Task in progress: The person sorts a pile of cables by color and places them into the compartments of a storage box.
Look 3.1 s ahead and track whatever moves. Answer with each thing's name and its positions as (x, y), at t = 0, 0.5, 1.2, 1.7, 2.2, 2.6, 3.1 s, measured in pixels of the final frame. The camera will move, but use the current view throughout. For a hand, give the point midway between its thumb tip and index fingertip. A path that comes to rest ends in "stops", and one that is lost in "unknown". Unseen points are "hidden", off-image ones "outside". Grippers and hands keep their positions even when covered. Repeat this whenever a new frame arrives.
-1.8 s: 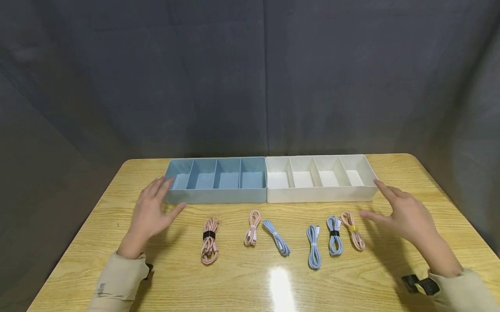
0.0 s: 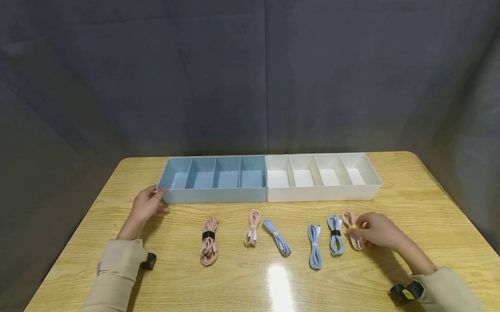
pink cable with yellow tie: (352, 230) (354, 229) (354, 223) (353, 212) (351, 203) (348, 194) (340, 184)
right hand: (346, 228) (350, 228) (350, 222) (349, 213) (346, 204) (343, 198) (337, 188)

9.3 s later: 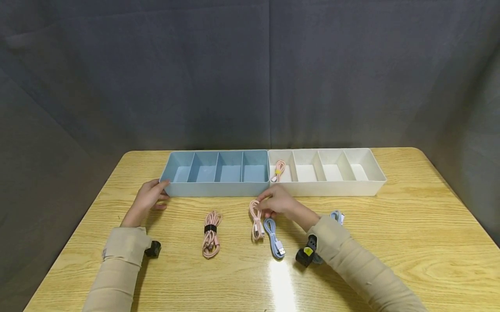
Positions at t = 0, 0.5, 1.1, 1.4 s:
pink cable with white tie: (256, 220) (257, 213) (262, 196) (266, 188)
right hand: (257, 204) (258, 196) (263, 181) (265, 172)

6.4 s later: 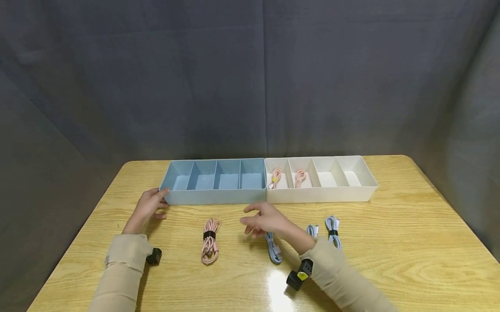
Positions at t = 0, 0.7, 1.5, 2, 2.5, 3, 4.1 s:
pink cable with black strap: (210, 241) (210, 241) (209, 241) (209, 240) (211, 240) (212, 240) (224, 230)
right hand: (243, 212) (226, 221) (214, 232) (214, 242) (217, 243) (219, 241) (232, 231)

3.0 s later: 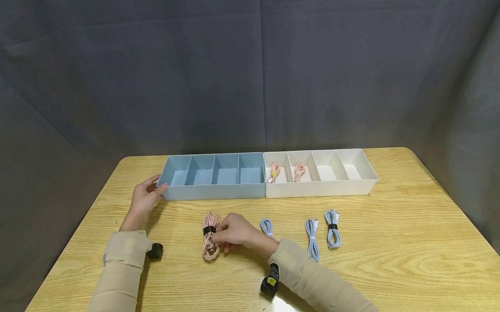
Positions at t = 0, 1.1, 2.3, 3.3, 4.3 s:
pink cable with black strap: (211, 236) (223, 226) (253, 211) (278, 211) (297, 190)
right hand: (218, 237) (231, 227) (259, 213) (284, 212) (303, 195)

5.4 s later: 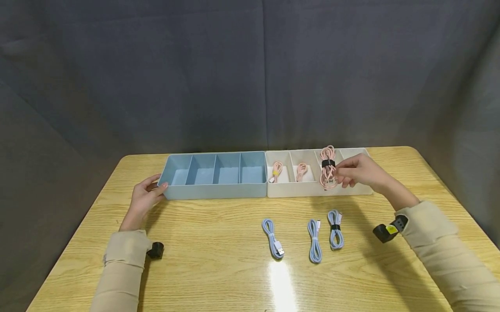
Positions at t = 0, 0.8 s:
pink cable with black strap: (328, 167) (335, 157)
right hand: (330, 172) (338, 163)

